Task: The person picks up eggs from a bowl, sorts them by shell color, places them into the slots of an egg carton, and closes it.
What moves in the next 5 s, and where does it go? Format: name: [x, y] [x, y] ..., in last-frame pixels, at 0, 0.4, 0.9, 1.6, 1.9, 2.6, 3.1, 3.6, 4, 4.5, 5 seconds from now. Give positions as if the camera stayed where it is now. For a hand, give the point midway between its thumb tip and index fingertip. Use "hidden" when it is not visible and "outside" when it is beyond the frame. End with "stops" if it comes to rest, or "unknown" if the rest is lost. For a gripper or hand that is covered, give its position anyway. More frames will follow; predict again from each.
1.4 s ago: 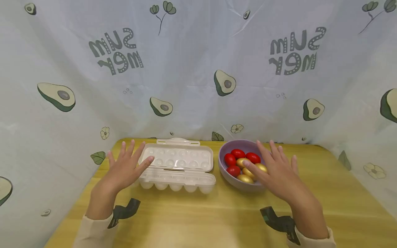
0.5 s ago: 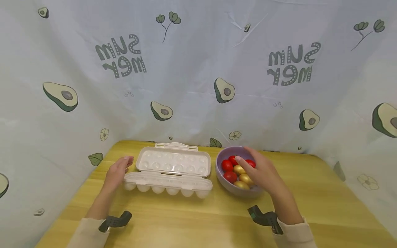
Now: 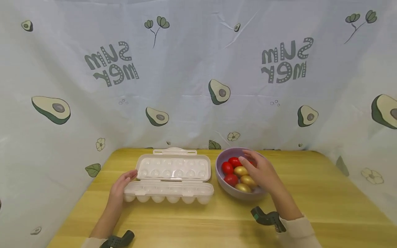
left hand: [138, 176] [137, 180] [138, 184] [141, 184] [142, 186] stops
right hand: [249, 157] [248, 157] [248, 158] [243, 165] [241, 172] [237, 176] [234, 179] [234, 180] [234, 181] [235, 182] [236, 179]

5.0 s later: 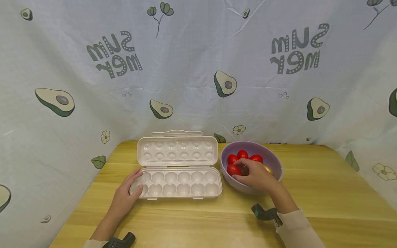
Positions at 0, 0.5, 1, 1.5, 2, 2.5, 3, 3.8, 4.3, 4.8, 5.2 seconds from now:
red egg: [234, 170] [234, 165] [230, 163] [221, 166] [215, 173] [214, 178] [214, 180] [212, 187] stops
right hand: [242, 174] [241, 168] [236, 165] [227, 167] [220, 176] [219, 181] [219, 183] [217, 188] stops

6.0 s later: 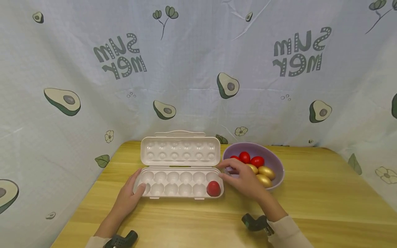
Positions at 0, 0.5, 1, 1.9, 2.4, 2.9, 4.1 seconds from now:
right hand: [227, 173] [236, 166] [237, 166] stops

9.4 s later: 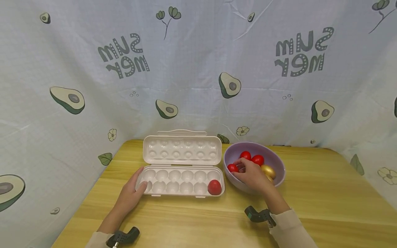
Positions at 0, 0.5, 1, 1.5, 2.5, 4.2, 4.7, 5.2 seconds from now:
red egg: [233, 168] [233, 168] [233, 167] [233, 167] [233, 164] [227, 161] [221, 164] [217, 168]

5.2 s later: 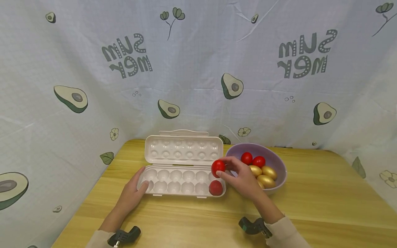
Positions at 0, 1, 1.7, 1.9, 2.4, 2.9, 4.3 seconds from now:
red egg: [218, 168] [214, 175] [213, 178] [213, 178] [212, 179] [211, 179] [209, 182]
right hand: [226, 168] [221, 176] [220, 180] [219, 180] [219, 180] [218, 180] [215, 183]

